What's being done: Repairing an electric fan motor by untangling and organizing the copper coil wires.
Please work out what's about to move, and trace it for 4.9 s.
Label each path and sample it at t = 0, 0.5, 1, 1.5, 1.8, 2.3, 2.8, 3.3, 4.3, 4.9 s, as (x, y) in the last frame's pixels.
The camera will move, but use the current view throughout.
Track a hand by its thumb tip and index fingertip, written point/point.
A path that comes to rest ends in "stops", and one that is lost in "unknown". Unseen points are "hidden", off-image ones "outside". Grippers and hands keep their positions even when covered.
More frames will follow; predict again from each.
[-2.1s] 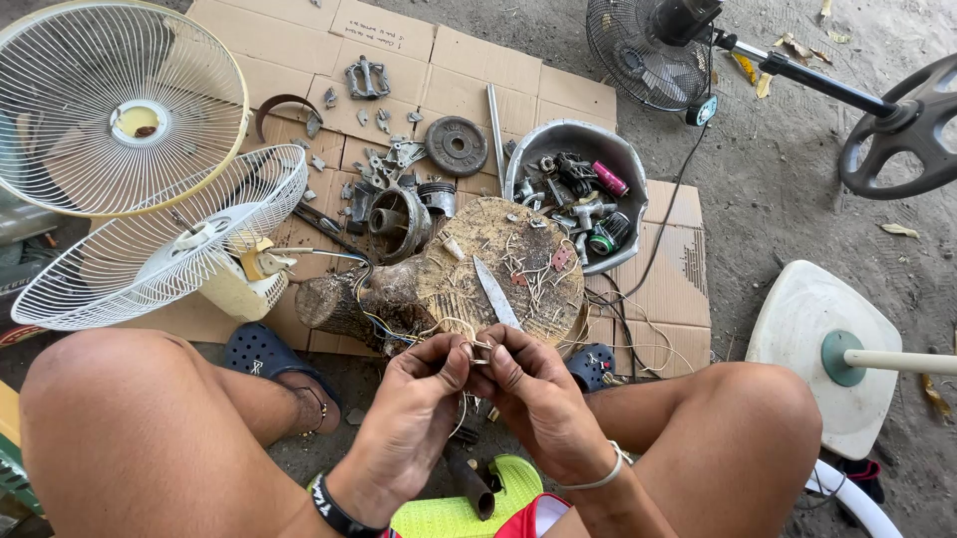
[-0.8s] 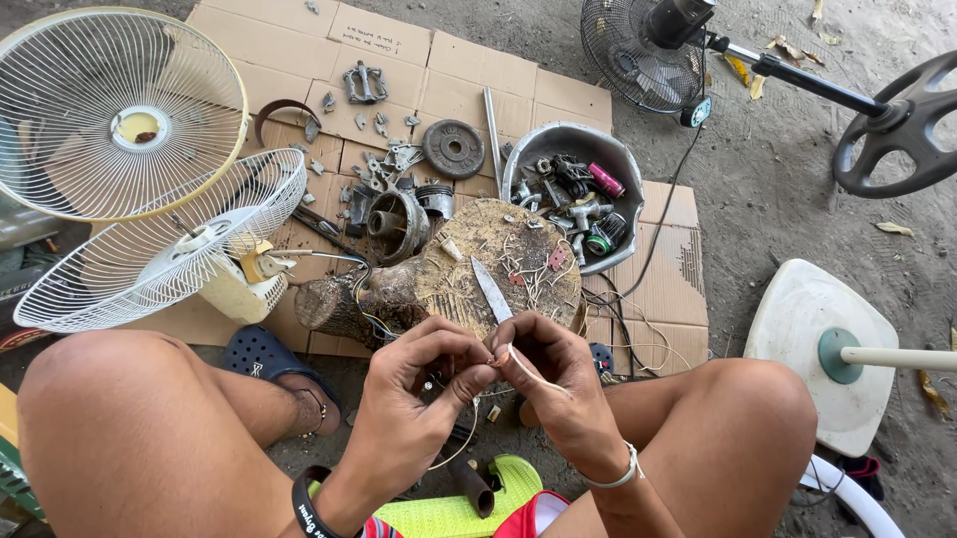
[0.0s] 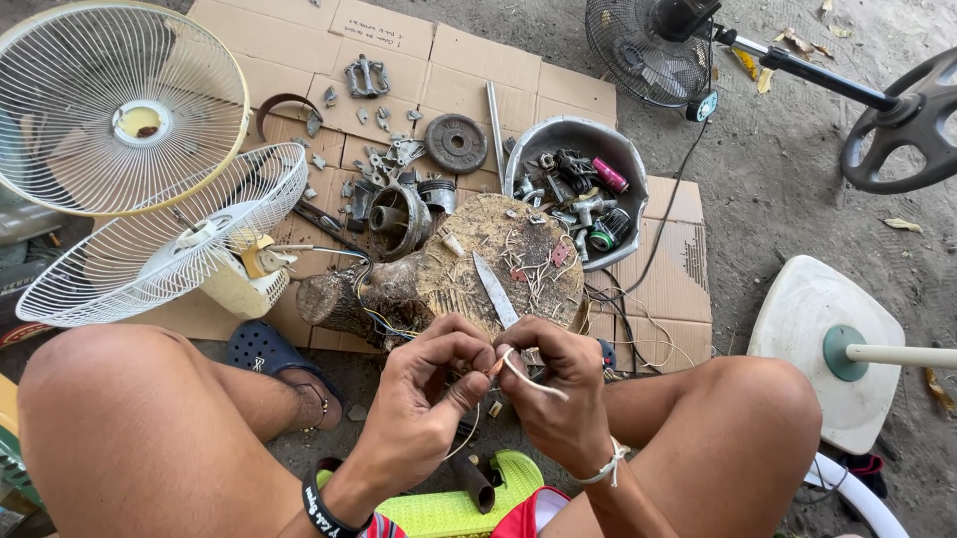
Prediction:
cream-insulated copper wire bunch: (493, 369) (486, 365) (492, 375) (481, 398) (483, 415) (486, 428) (498, 423) (481, 374) (485, 358) (479, 357)
left hand: (489, 382)/(493, 383) (491, 376)/(486, 376) (496, 397)/(494, 364) (460, 401)/(468, 391) (465, 423)/(464, 422) (481, 417)/(480, 434) (485, 415)/(487, 430) (466, 373)/(480, 370) (476, 384)/(482, 379) (473, 381)/(482, 373)
right hand: (489, 365)/(497, 358) (498, 357)/(497, 354) (502, 378)/(498, 361) (482, 395)/(491, 397) (501, 409)/(496, 423) (529, 420)/(522, 444) (522, 419)/(531, 440) (532, 385)/(513, 337) (504, 364)/(513, 345) (498, 364)/(492, 341)

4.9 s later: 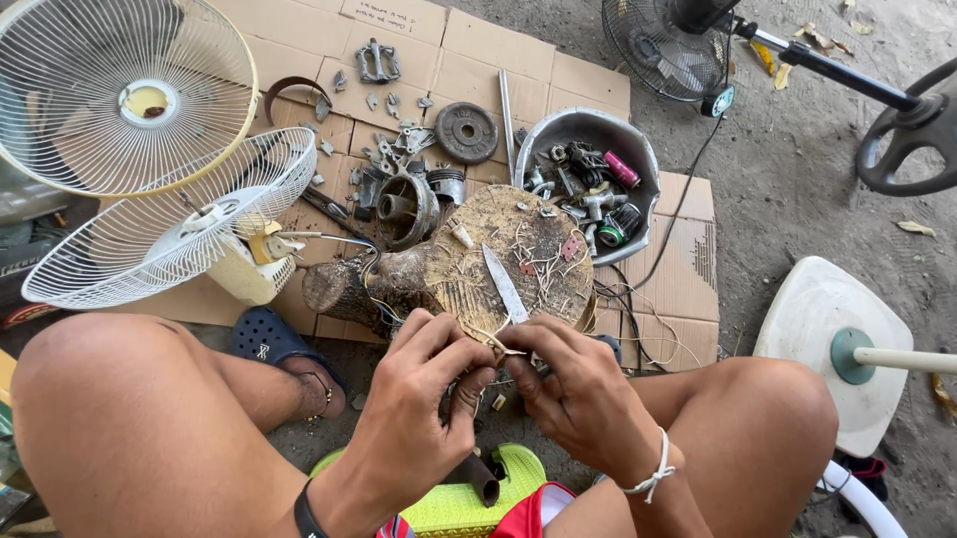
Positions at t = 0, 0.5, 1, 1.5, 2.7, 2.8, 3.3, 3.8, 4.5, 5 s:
cream-insulated copper wire bunch: (487, 351) (492, 353) (490, 372) (498, 381) (484, 370) (486, 367) (488, 363) (484, 363) (484, 378) (499, 383)
left hand: (481, 376)/(491, 368) (496, 375)/(490, 353) (464, 382)/(487, 373) (475, 393)/(497, 384) (463, 374)/(479, 370) (469, 376)/(479, 366) (481, 370)/(481, 365) (473, 365)/(475, 352) (478, 388)/(474, 402) (471, 397)/(482, 409)
right hand: (507, 359)/(501, 335) (508, 362)/(504, 351) (508, 386)/(518, 385) (522, 375)/(528, 384) (508, 362)/(496, 330) (509, 362)/(501, 340) (498, 374)/(488, 341) (491, 368)/(489, 351) (498, 368)/(499, 370) (518, 369)/(533, 380)

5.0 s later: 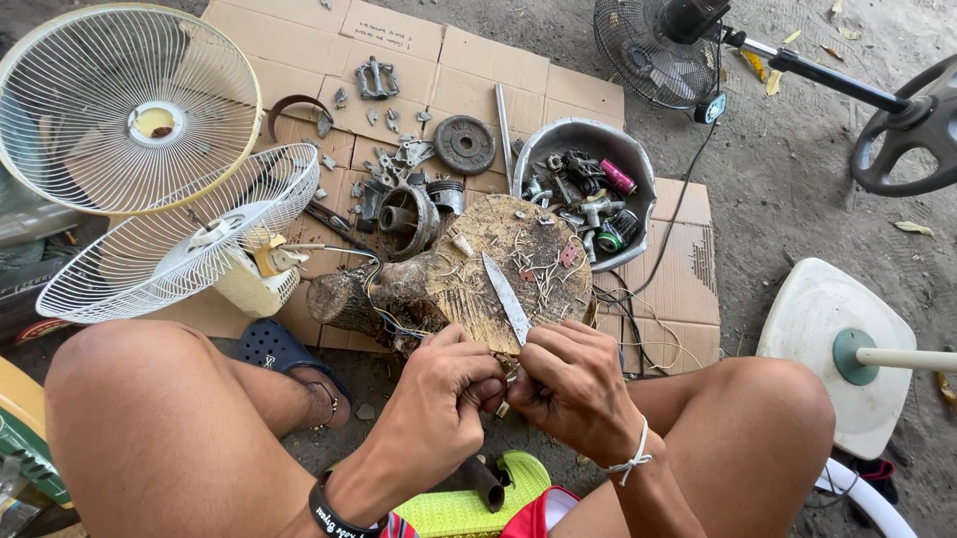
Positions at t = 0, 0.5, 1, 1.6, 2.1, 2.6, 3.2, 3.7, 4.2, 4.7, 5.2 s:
cream-insulated copper wire bunch: (504, 383) (479, 390) (489, 365) (484, 362) (474, 367) (488, 372) (496, 371) (508, 370) (523, 366) (477, 422) (476, 375)
left hand: (477, 396)/(488, 407) (464, 402)/(473, 420) (476, 391)/(489, 386) (478, 376)/(484, 360) (473, 357)/(480, 342) (484, 371)/(484, 351) (489, 383)/(498, 365) (508, 379)/(520, 368) (511, 379)/(532, 363) (466, 440)/(497, 440) (470, 360)/(476, 335)
right hand: (522, 368)/(537, 379) (635, 317)/(642, 268) (479, 373)/(479, 339) (486, 365)/(487, 350) (494, 378)/(478, 346) (511, 367)/(502, 335) (515, 376)/(512, 365) (540, 342)/(532, 337) (565, 336)/(560, 327) (704, 278)/(721, 268) (516, 365)/(507, 309)

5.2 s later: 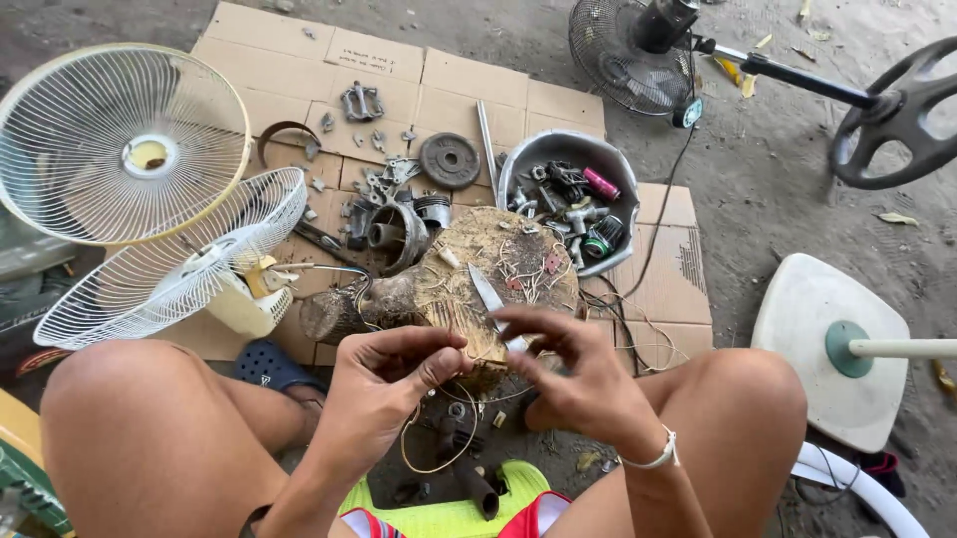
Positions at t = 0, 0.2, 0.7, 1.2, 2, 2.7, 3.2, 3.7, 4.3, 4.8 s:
cream-insulated copper wire bunch: (461, 377) (467, 370) (478, 360) (473, 366) (470, 375) (463, 388) (464, 388) (457, 394) (451, 381) (466, 370)
left hand: (455, 362)/(460, 339) (457, 362)/(461, 333) (460, 359)/(480, 337) (465, 364)/(475, 349) (469, 370)/(482, 343) (466, 376)/(470, 376) (477, 378)/(484, 373) (456, 370)/(458, 383) (357, 296)/(365, 271) (476, 373)/(489, 341)
right hand: (499, 365)/(489, 312) (476, 377)/(463, 343) (510, 339)/(500, 334) (486, 371)/(471, 378) (470, 390)/(462, 381) (462, 399)/(469, 427) (470, 389)/(468, 421) (473, 394)/(468, 420) (555, 335)/(545, 354) (499, 375)/(485, 405)

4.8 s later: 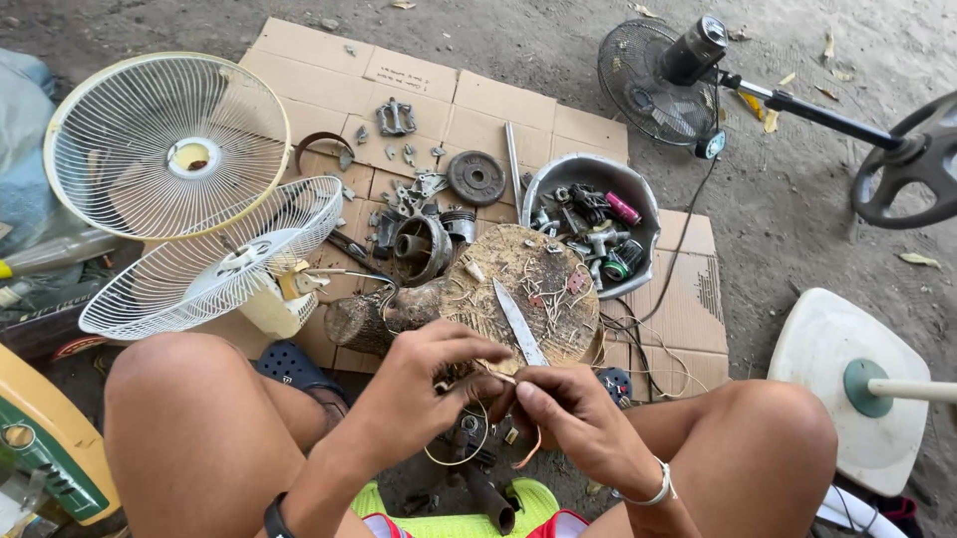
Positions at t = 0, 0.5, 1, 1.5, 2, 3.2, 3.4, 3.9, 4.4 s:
cream-insulated copper wire bunch: (484, 383) (500, 381) (513, 386) (505, 374) (504, 386) (501, 389) (501, 389) (497, 406) (480, 404)
left hand: (495, 386)/(509, 355) (494, 370)/(505, 365) (511, 395)/(521, 387) (499, 373)/(506, 361) (501, 393)/(510, 381) (501, 387)/(516, 368) (502, 390)/(514, 373) (507, 400)/(504, 397) (486, 378)/(490, 375)
right hand: (517, 390)/(501, 419) (514, 389)/(517, 349) (539, 364)/(528, 358) (515, 375)/(513, 361) (519, 382)/(519, 372) (511, 390)/(515, 387) (508, 392)/(511, 387) (510, 411)/(513, 400) (487, 410)/(499, 368)

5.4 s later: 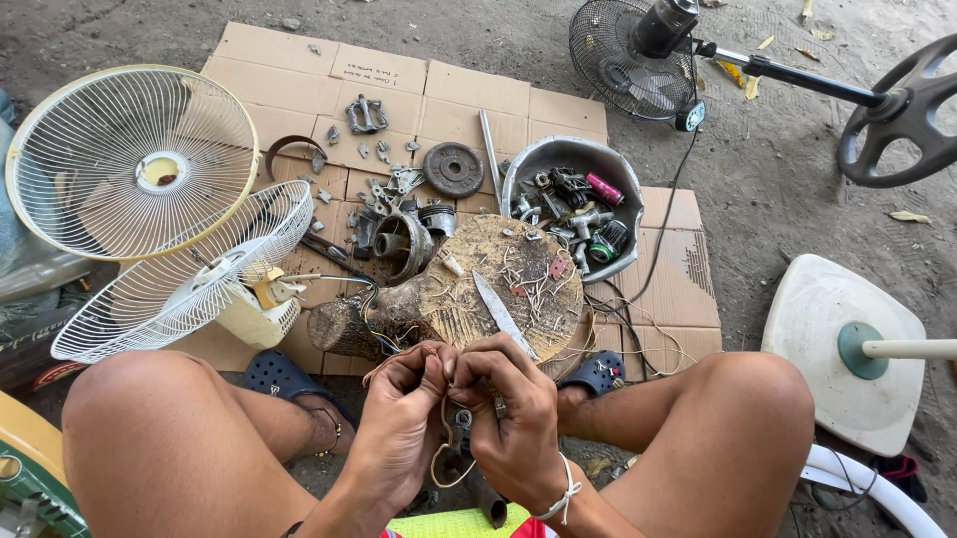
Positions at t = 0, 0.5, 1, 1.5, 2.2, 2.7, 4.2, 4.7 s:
cream-insulated copper wire bunch: (447, 402) (448, 399) (461, 396) (468, 402) (449, 415) (444, 422) (462, 405) (461, 383)
left hand: (447, 358)/(453, 369) (433, 356)/(444, 374) (454, 375)/(469, 357) (469, 384)/(467, 392) (395, 416)/(427, 367) (439, 359)/(451, 358) (452, 404)/(451, 399) (460, 397)/(459, 397)
right hand: (468, 396)/(452, 380) (465, 397)/(463, 389) (465, 384)/(465, 379) (469, 388)/(472, 385) (476, 389)/(479, 384) (472, 423)/(466, 408) (474, 397)/(477, 383) (477, 397)/(478, 381)

